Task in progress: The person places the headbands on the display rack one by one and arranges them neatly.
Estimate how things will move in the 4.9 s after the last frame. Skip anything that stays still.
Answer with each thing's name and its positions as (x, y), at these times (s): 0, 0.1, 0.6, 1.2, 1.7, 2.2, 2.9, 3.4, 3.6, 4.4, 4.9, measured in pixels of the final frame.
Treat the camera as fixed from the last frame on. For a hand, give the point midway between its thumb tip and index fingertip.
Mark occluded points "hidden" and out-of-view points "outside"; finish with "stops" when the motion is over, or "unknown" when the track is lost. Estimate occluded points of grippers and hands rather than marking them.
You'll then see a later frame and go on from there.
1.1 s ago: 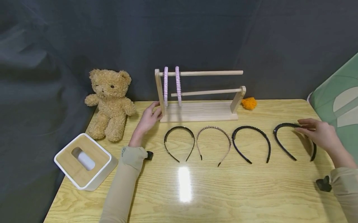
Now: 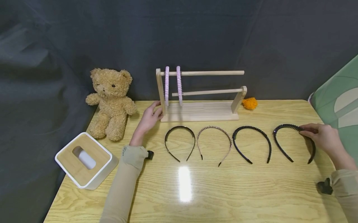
dark navy beaded headband: (289, 126) (289, 126) (291, 124) (292, 118) (292, 111) (290, 104) (286, 98) (283, 97) (282, 96) (279, 89) (279, 82)
right hand: (305, 129) (305, 129) (306, 128) (311, 124) (316, 120) (313, 116) (307, 111) (304, 111) (302, 111) (295, 108) (295, 106)

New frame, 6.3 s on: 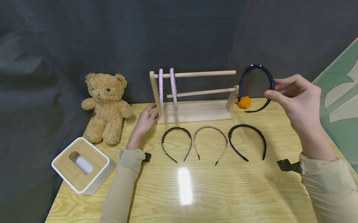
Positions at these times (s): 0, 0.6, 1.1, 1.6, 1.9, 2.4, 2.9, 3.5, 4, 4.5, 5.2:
dark navy beaded headband: (261, 67) (256, 61) (248, 58) (242, 56) (237, 55) (231, 54) (222, 55) (209, 58) (199, 61) (191, 64) (185, 69)
right hand: (273, 88) (267, 82) (258, 77) (251, 75) (245, 75) (239, 73) (229, 74) (216, 77) (205, 79) (198, 82) (192, 85)

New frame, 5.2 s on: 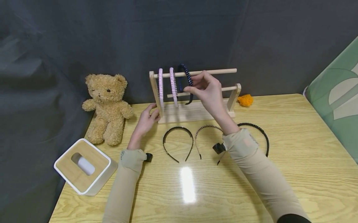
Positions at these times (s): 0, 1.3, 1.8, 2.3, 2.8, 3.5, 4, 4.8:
right hand: (192, 84) (195, 83) (205, 91) (225, 99) (240, 110) (256, 123) (260, 127) (261, 129)

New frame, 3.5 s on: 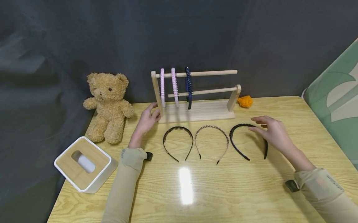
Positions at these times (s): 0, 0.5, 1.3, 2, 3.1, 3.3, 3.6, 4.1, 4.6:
dark navy toothed headband: (246, 125) (246, 125) (246, 125) (245, 125) (249, 119) (250, 115) (253, 110) (257, 102) (259, 96)
right hand: (255, 124) (259, 128) (261, 130) (262, 130) (265, 126) (267, 123) (270, 120) (277, 113) (282, 110)

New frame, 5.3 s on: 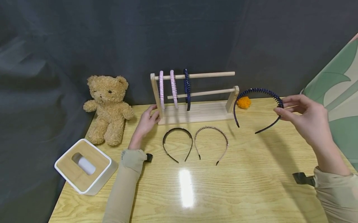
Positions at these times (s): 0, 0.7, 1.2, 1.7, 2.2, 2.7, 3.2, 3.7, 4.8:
dark navy toothed headband: (260, 90) (259, 87) (260, 82) (257, 76) (256, 72) (253, 67) (251, 63) (246, 59) (225, 58)
right hand: (282, 107) (280, 106) (281, 102) (276, 97) (273, 94) (269, 92) (265, 89) (256, 86) (234, 83)

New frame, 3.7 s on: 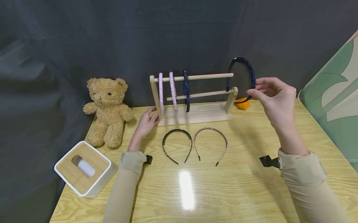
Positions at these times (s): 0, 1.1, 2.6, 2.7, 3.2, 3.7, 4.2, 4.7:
dark navy toothed headband: (244, 61) (223, 60) (197, 73) stops
right hand: (255, 87) (232, 84) (207, 92) (206, 92) (205, 94) (209, 98) (214, 111) (218, 121)

